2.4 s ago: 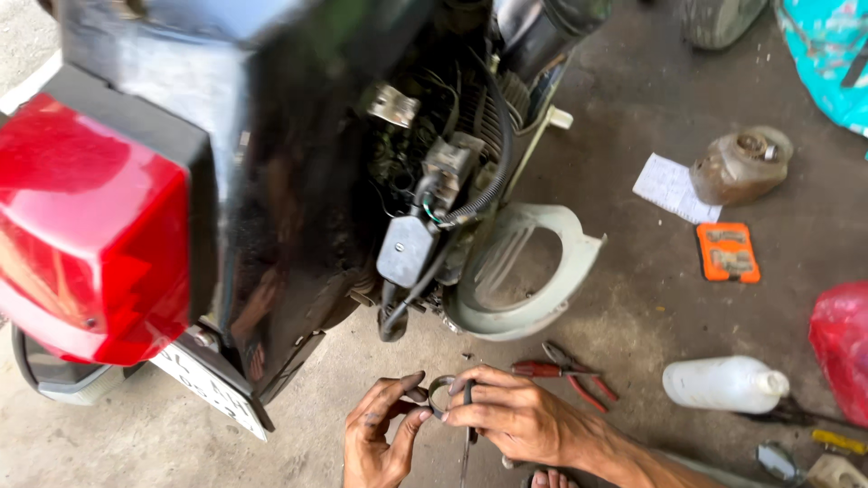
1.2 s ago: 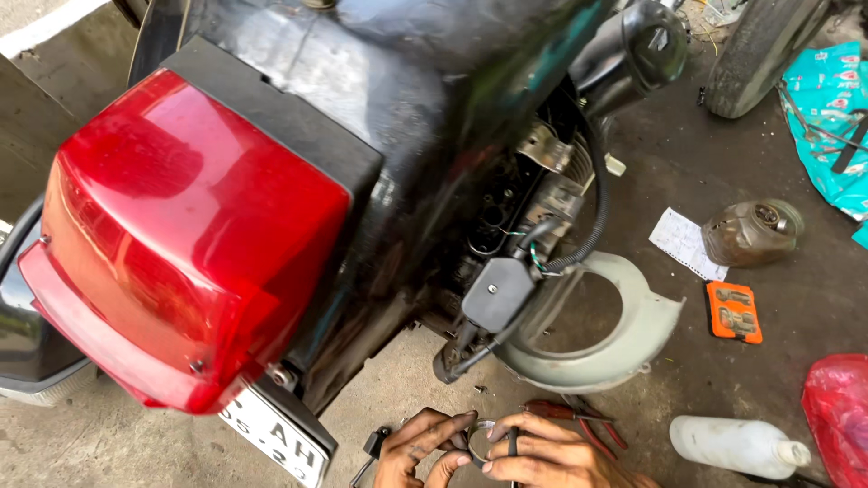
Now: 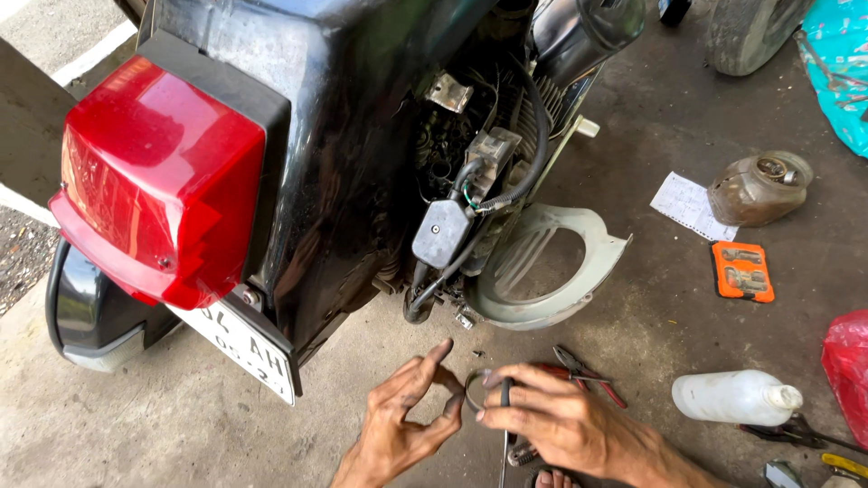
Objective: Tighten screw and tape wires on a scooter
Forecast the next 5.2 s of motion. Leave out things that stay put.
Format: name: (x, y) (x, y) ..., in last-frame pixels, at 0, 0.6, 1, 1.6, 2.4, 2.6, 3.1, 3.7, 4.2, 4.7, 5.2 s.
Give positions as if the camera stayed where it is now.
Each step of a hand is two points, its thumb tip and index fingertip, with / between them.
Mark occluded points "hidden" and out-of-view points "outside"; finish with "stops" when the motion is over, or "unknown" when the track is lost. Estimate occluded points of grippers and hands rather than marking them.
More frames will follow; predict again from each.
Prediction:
roll of black electrical tape: (483, 389) (486, 344) (477, 352) (479, 334) (457, 265) (447, 301) (442, 329) (460, 377) (463, 388) (472, 385) (474, 385)
black-handled scissors: (506, 427) (512, 389) (502, 395) (504, 351) (477, 242) (511, 273) (522, 377) (504, 377) (508, 371) (524, 377) (526, 368)
left hand: (462, 399)/(440, 344) (438, 374)/(442, 343) (456, 373)/(452, 355) (427, 382)/(426, 384) (391, 307)/(387, 321) (385, 308)/(384, 321) (412, 346)/(416, 351) (435, 362)/(444, 359) (440, 359)/(448, 355) (443, 353)/(455, 346) (446, 356)/(456, 353)
right hand: (507, 414)/(486, 418) (513, 362)/(489, 362) (508, 369)/(479, 359) (522, 362)/(481, 315) (475, 272)/(478, 205) (499, 317)/(504, 255) (517, 394)/(511, 322) (523, 396)/(482, 345) (532, 391)/(486, 351) (545, 401)/(502, 354) (542, 384)/(511, 356)

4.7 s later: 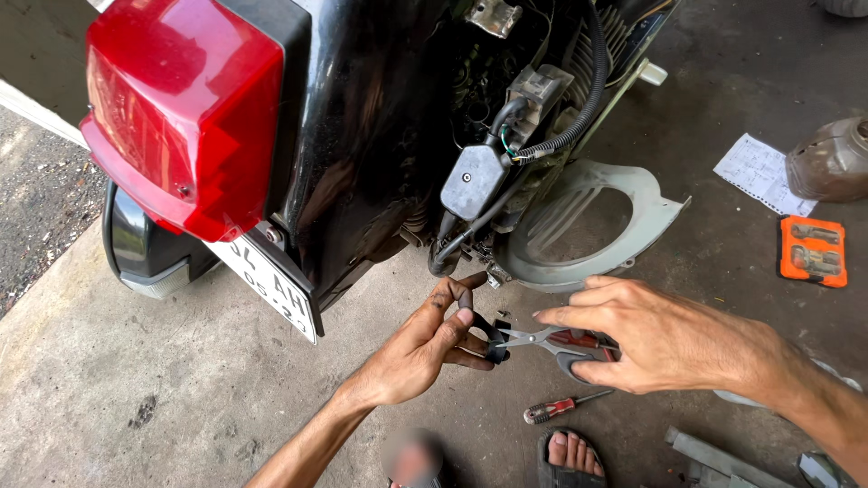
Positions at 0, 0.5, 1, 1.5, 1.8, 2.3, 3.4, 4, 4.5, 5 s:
roll of black electrical tape: (498, 346) (500, 346) (488, 344) (500, 336) (507, 330) (518, 322) stops
black-handled scissors: (553, 343) (557, 334) (535, 372) (566, 387) stops
strip of black tape: hidden hidden (494, 333) (525, 375) (527, 378) (532, 176) (528, 160) (536, 157) (546, 160) (558, 160)
black corrugated wire harness: (538, 150) (538, 150) (538, 150) (538, 150) (538, 150) (549, 145) (553, 143) (556, 140) (562, 139) (569, 130)
left hand: (470, 311)/(483, 305) (473, 314)/(484, 312) (488, 341)/(486, 341) (498, 351)/(520, 377) (503, 372)/(519, 387) (518, 166)/(526, 136) (521, 172)/(528, 140) (527, 168)/(537, 144) (524, 171)/(544, 153) (541, 161)/(541, 154)
right hand: (574, 369)/(533, 317) (573, 351)/(542, 320) (539, 420)/(549, 394) (552, 369)/(527, 346) (540, 384)/(538, 377) (543, 189)/(539, 185) (532, 165)/(530, 166) (543, 162)/(541, 161) (553, 165)/(545, 166) (562, 181)/(564, 142)

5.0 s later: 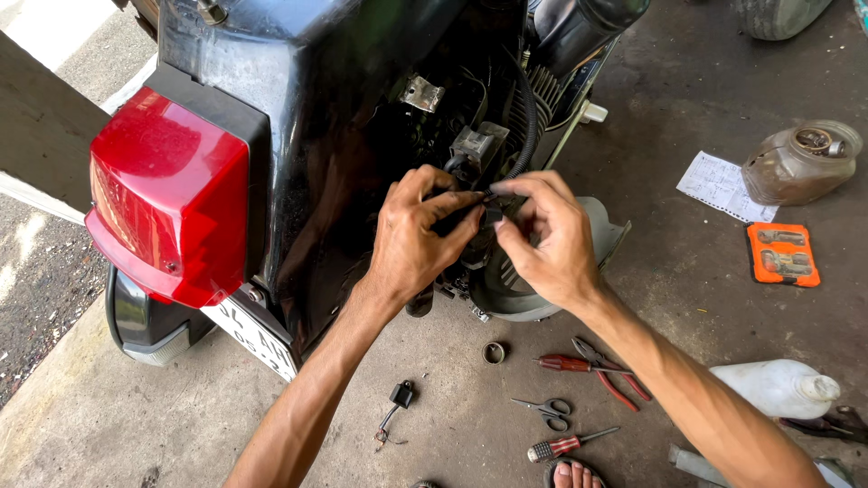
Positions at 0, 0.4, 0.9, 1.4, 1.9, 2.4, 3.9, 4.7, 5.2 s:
strip of black tape: (494, 206) (485, 191) (478, 187) (484, 184) (485, 192) (487, 190) (486, 193) (496, 192) (496, 192)
left hand: (478, 208)/(477, 203) (471, 194)/(473, 190) (458, 195)/(458, 184) (473, 198)/(472, 188) (476, 202)/(469, 200) (479, 205)/(472, 200) (482, 205)/(471, 198) (497, 211)/(478, 195) (500, 207)/(487, 195)
right hand: (502, 222)/(497, 190) (491, 201)/(496, 188) (488, 194)/(492, 186) (490, 192)/(502, 180) (488, 198)/(489, 174) (492, 198)/(495, 173) (495, 191)/(492, 178) (499, 199)/(500, 181) (501, 194)/(501, 183)

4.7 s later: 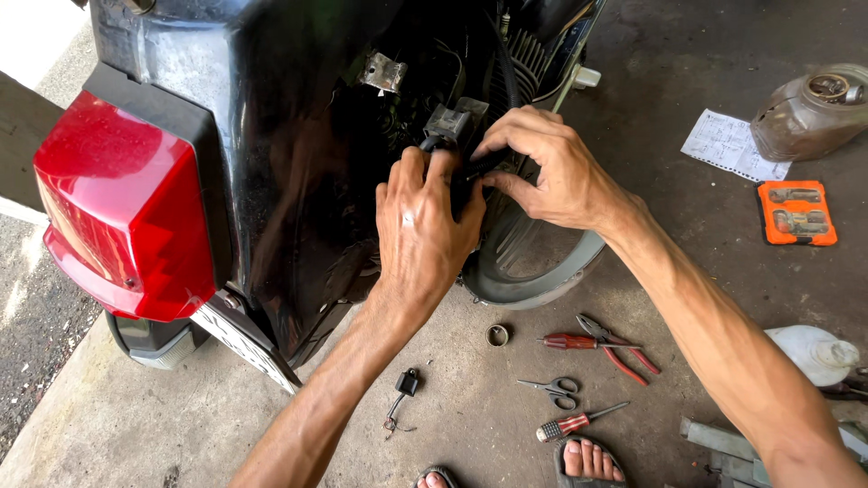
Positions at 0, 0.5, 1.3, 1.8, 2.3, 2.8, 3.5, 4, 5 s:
strip of black tape: (473, 169) (473, 169) (474, 168) (474, 184) (472, 189) (465, 184) (462, 181) (476, 193) (476, 189)
black corrugated wire harness: (492, 161) (496, 167) (496, 165) (483, 159) (477, 160) (474, 159) (474, 156) (479, 163) (481, 161)
left hand: (476, 190)/(454, 174) (481, 185)/(466, 173) (464, 204)/(460, 128) (458, 190)/(455, 134) (457, 197)/(450, 119) (450, 193)/(457, 158) (449, 196)/(450, 122) (453, 192)/(459, 126) (457, 190)/(469, 179)
right hand: (479, 177)/(478, 157) (481, 172)/(479, 160) (480, 170)/(475, 158) (493, 202)/(486, 176) (485, 186)/(490, 160) (476, 185)/(476, 168) (469, 190)/(472, 180) (492, 204)/(486, 208) (493, 191)/(493, 193)

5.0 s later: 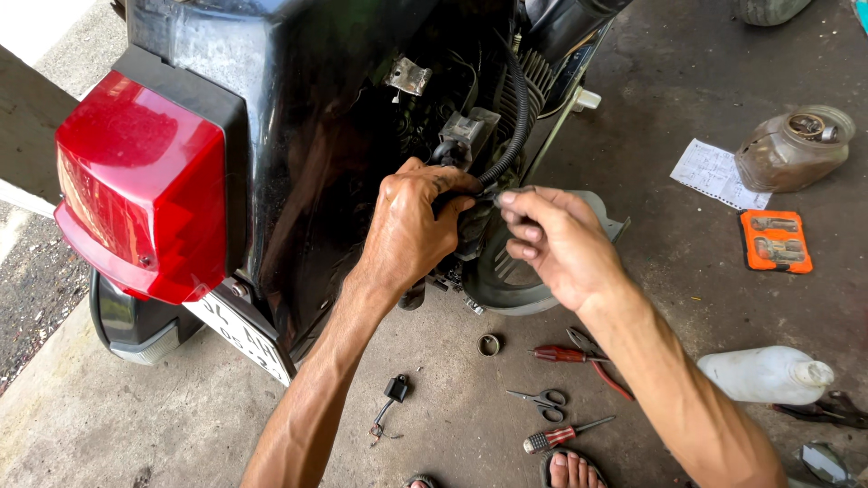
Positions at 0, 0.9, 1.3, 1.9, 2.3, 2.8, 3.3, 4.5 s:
strip of black tape: (488, 198) (473, 191) (471, 193) (471, 198) (470, 197) (470, 186) (464, 195) (455, 194)
black corrugated wire harness: (495, 171) (492, 172) (491, 173) (490, 192) (491, 196) (489, 177) (487, 194) (484, 179)
left hand: (470, 198)/(483, 187) (468, 190)/(472, 182) (466, 200)/(468, 178) (459, 207)/(473, 189) (461, 208)/(474, 174) (459, 204)/(469, 165) (457, 212)/(466, 176) (476, 206)/(475, 197)
right hand: (504, 200)/(503, 203) (490, 184)/(481, 185) (480, 189)/(477, 183) (484, 206)/(479, 192) (476, 201)/(480, 196) (489, 188)/(483, 182) (472, 192)/(475, 185) (488, 185)/(478, 177)

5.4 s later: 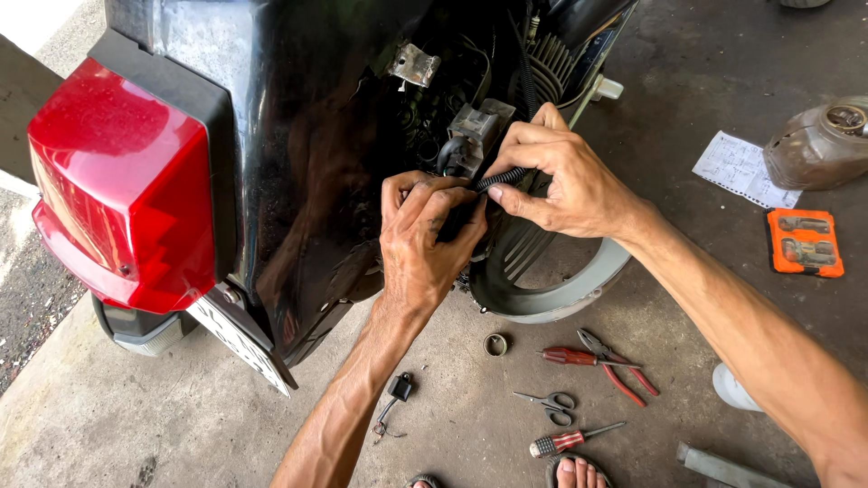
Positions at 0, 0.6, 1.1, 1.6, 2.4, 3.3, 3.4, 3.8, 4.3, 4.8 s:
black corrugated wire harness: (502, 178) (497, 176) (508, 169) (515, 168) (516, 171) (517, 168) (517, 169) (518, 170) (515, 181) (503, 181)
left hand: (479, 199)/(474, 199) (478, 200)/(474, 180) (468, 187)/(477, 187) (479, 194)/(476, 188) (477, 181)/(478, 167) (492, 176)/(481, 169) (492, 175)/(483, 168) (497, 203)/(486, 171) (480, 196)/(489, 177) (466, 196)/(467, 180)
right hand: (493, 189)/(487, 181) (497, 193)/(491, 170) (494, 186)/(493, 165) (495, 184)/(491, 159) (498, 187)/(496, 168) (495, 187)/(491, 176) (489, 188)/(493, 183) (490, 183)/(501, 182) (499, 193)/(503, 189) (497, 189)/(488, 176)

